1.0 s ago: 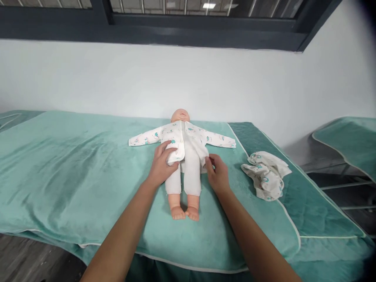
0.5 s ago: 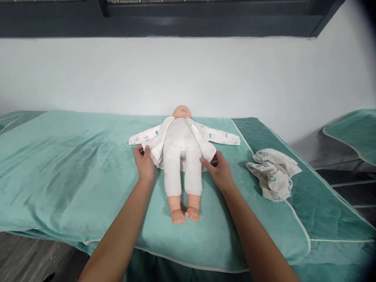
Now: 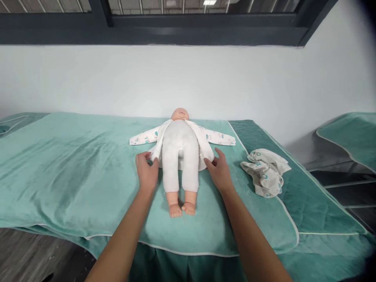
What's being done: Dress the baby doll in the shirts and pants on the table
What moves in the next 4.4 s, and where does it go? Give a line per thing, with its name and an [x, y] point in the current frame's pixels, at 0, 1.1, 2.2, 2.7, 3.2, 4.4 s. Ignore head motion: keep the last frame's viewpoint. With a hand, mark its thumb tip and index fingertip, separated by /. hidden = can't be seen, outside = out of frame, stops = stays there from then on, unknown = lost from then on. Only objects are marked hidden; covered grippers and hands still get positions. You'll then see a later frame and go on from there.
white printed baby pants: [266, 172] [270, 167] [157, 205] [159, 200] [172, 221] [175, 200]
left hand: [155, 158]/[150, 153] [156, 163]/[155, 157] [164, 162]/[162, 156] [143, 149]/[156, 146] [191, 189]/[185, 151] [181, 160]/[188, 146]
right hand: [205, 158]/[214, 148] [244, 169]/[244, 160] [164, 208]/[146, 150] [179, 183]/[179, 173] [166, 108]/[190, 145] [184, 184]/[180, 177]

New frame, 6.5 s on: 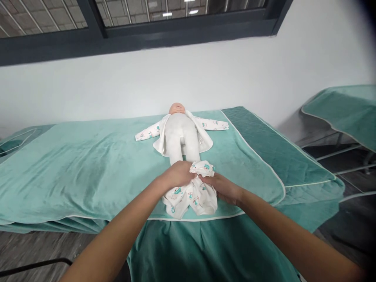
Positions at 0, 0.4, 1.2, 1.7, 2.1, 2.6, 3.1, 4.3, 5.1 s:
white printed baby pants: [192, 192] [192, 192] [192, 177] [191, 165] [188, 161] [181, 155] stops
left hand: [197, 174]/[199, 176] [201, 176]/[204, 176] [200, 158]/[201, 156] [189, 141]/[192, 141] [190, 138]/[188, 138] [171, 135]/[173, 137] stops
right hand: [198, 175]/[192, 175] [197, 172]/[191, 169] [203, 158]/[201, 159] [204, 143]/[201, 141] [200, 137]/[198, 137] [178, 144]/[177, 144] [178, 137]/[180, 136] [177, 142]/[175, 141] [179, 133]/[179, 135]

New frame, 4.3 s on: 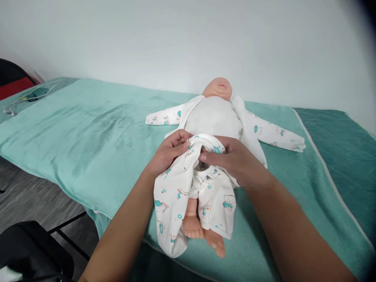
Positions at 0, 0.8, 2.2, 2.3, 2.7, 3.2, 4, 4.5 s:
white printed baby pants: [194, 190] [195, 190] [199, 187] [199, 187] [201, 186] [201, 180] [201, 179] [204, 204]
left hand: [192, 141]/[190, 143] [193, 146]/[190, 145] [197, 143]/[186, 146] [197, 142]/[185, 145] [195, 164]/[199, 149] [190, 143]/[188, 143] [190, 153]/[193, 149] [198, 176]/[199, 169]
right hand: [197, 158]/[195, 151] [207, 145]/[205, 146] [197, 161]/[199, 144] [193, 168]/[196, 144] [203, 140]/[204, 139] [195, 173]/[192, 159] [197, 145]/[194, 146] [196, 176]/[189, 168]

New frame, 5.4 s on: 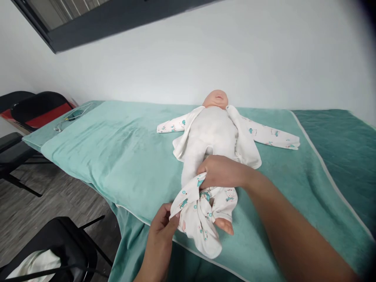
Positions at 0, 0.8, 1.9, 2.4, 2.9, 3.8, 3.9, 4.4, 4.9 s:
white printed baby pants: [203, 208] [195, 192] [202, 177] [202, 177] [202, 177] [202, 177] [202, 177] [202, 181] [202, 173]
left hand: [182, 209]/[182, 217] [175, 164]/[175, 165] [177, 137]/[182, 140] [182, 128]/[183, 129] [184, 125]/[182, 128] [170, 127]/[168, 125] [184, 132]/[183, 132] [193, 158]/[194, 155] [191, 143]/[186, 143]
right hand: [201, 186]/[212, 184] [195, 176]/[198, 173] [209, 142]/[212, 142] [249, 128]/[252, 128] [239, 133]/[245, 136] [218, 147]/[224, 154] [213, 157]/[221, 161] [216, 173]/[217, 167] [216, 158]/[218, 156]

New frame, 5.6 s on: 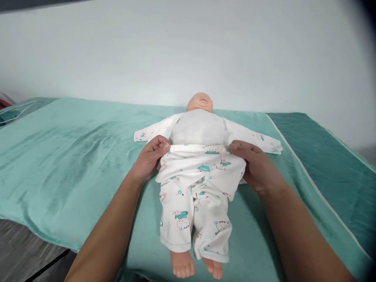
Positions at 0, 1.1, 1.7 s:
left hand: [169, 144]/[166, 148] [172, 148]/[172, 146] [176, 161]/[175, 141]
right hand: [227, 145]/[239, 158] [221, 167]/[221, 163] [218, 156]/[223, 147]

